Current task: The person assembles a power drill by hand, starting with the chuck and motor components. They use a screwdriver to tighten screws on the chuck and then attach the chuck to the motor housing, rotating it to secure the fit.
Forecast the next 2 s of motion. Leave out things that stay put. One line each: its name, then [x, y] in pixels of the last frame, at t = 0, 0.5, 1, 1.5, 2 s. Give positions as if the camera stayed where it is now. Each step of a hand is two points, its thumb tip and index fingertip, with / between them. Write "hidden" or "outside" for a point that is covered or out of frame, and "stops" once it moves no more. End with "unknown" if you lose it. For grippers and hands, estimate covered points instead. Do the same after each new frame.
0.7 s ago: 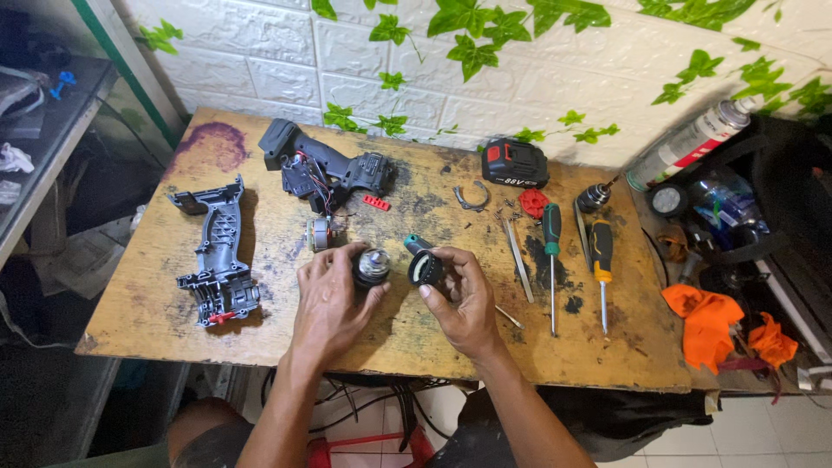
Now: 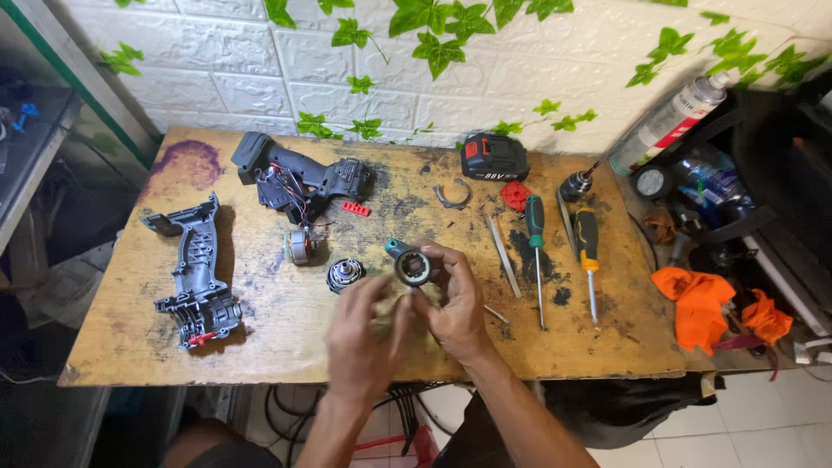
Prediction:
black plastic ring collar: [412, 268] [447, 255] [436, 259] [432, 246] [440, 250]
left hand: [408, 303]/[393, 278] [437, 265]/[447, 266] [420, 260]/[421, 234] [430, 264]/[423, 229] [432, 264]/[433, 233]
right hand: [403, 293]/[422, 250] [435, 273]/[449, 236] [434, 275]/[450, 241] [439, 263]/[435, 256] [440, 266]/[442, 262]

